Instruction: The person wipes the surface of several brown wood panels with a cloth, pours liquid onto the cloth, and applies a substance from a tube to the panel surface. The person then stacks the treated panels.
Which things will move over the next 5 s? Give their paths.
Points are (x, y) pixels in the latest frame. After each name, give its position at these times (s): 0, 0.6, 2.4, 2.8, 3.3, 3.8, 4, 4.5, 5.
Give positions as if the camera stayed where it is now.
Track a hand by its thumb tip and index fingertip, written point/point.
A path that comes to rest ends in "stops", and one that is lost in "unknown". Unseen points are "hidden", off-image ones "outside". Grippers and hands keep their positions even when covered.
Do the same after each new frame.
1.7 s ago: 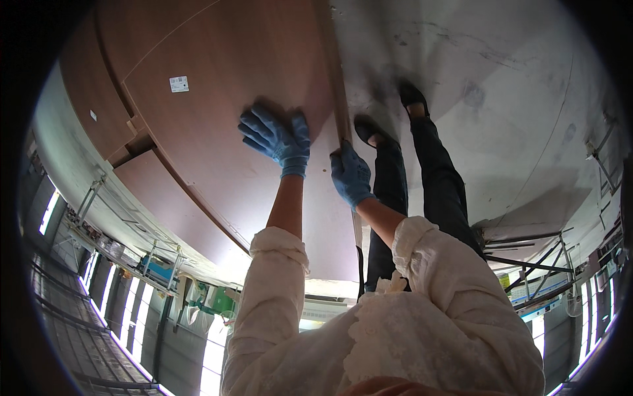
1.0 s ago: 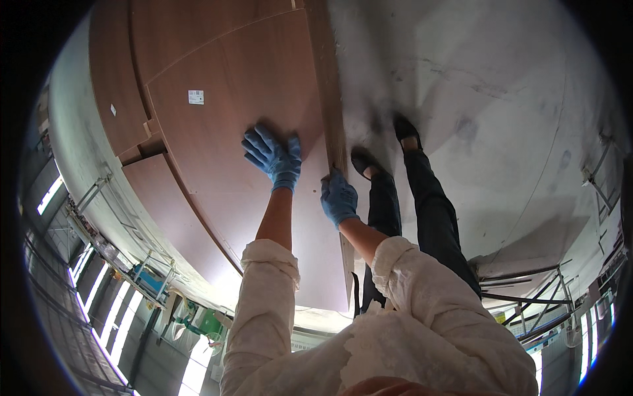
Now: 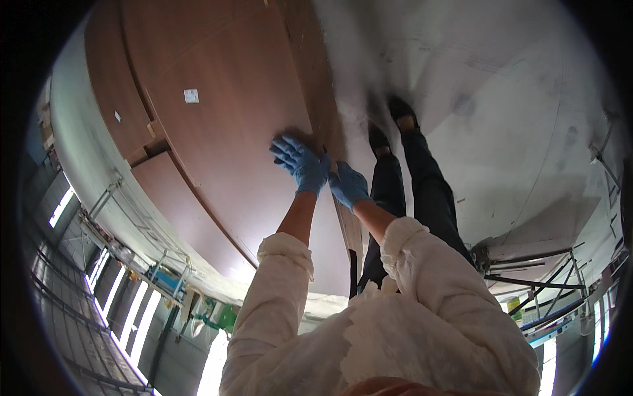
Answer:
brown wood panel with white label: hidden hidden (560, 312) (560, 312) (561, 311) (560, 305) (559, 303) (559, 296) (562, 298)
left hand: (324, 147)/(281, 135) (350, 130)/(321, 109) (576, 272)/(577, 266) (597, 245)/(598, 239) (587, 290)/(588, 286) (578, 299)/(581, 291) (577, 297)/(578, 289) (574, 298)/(574, 290) (576, 302)/(575, 295)
right hand: (330, 172)/(337, 159) (477, 227)/(473, 224) (523, 290)/(518, 289) (552, 306)/(553, 301) (554, 310)/(554, 305) stops

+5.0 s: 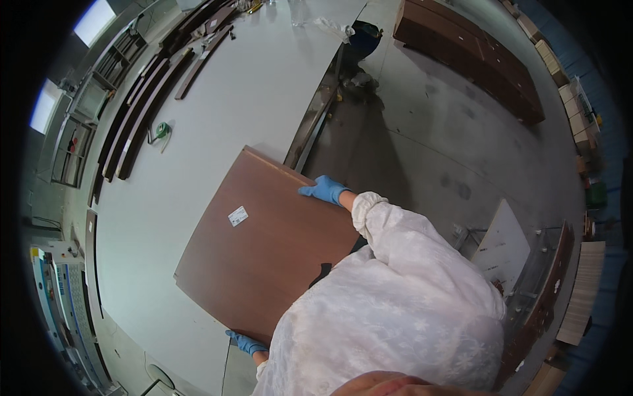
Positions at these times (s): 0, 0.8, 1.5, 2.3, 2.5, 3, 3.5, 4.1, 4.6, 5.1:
brown wood panel with white label: (265, 245) (384, 129) (456, 63) (446, 26) (446, 23) (445, 25) (441, 31) (440, 36) (440, 36) (435, 33)
brown wood panel: hidden (324, 44) (454, 23) (443, 1) (448, 3) (456, 13) hidden hidden hidden (441, 13)
left hand: (225, 330)/(232, 324) (291, 153)/(297, 165) (404, 28)/(397, 36) (412, 2)/(404, 8) outside/(409, 3) (430, 4)/(423, 5) (437, 16)/(432, 16) stops
right hand: (300, 191)/(313, 187) (454, 149)/(449, 159) (487, 117)/(480, 125) (474, 57)/(471, 66) (472, 51)/(470, 61) (464, 45)/(461, 51) (453, 47)/(447, 49) (449, 45)/(443, 48) (446, 42)/(441, 45) (441, 36)/(436, 39)

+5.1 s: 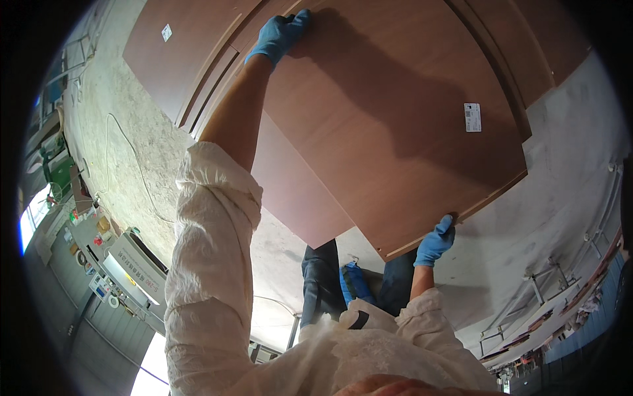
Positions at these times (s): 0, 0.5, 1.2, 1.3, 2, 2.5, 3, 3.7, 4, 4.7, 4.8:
brown wood panel with white label: (396, 124) (347, 131) (301, 190) (303, 188) (299, 167) (306, 159) (299, 164) (301, 162) (302, 164) (307, 163) (309, 164)
left hand: (307, 15)/(293, 24) (233, 36)/(220, 54) (194, 157)/(201, 175) (195, 154)/(202, 171) (207, 148)/(208, 144) (168, 143)/(161, 136) (223, 189)/(239, 189) (225, 181)/(235, 186) (226, 179)/(236, 185) (230, 174)/(238, 176) (232, 173)/(238, 174)
right hand: (450, 216)/(440, 219) (421, 227)/(411, 226) (341, 273)/(350, 269) (340, 270)/(350, 267) (348, 246)/(350, 249) (367, 239)/(371, 237) (438, 193)/(442, 189) (407, 215)/(405, 211) (406, 211)/(407, 210) (409, 206)/(409, 206) (410, 205)/(410, 205)

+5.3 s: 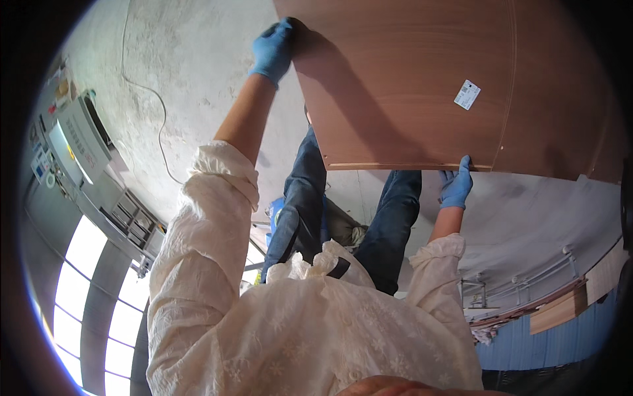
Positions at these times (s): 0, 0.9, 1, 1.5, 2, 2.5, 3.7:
brown wood panel with white label: (408, 67) (412, 67) (413, 67) (418, 66) (419, 63) (388, 40) (400, 45)
left hand: (287, 22)/(293, 25) (329, 100)/(323, 95) (330, 101)/(323, 96) (331, 100)/(323, 95) (329, 102)/(325, 97) (309, 31)/(303, 33) (306, 23)/(304, 26)
right hand: (467, 155)/(459, 157) (478, 156)/(468, 152) (478, 156)/(468, 152) (482, 156)/(469, 152) (478, 157)/(472, 155) (468, 75)/(494, 64) (441, 32)/(480, 27)

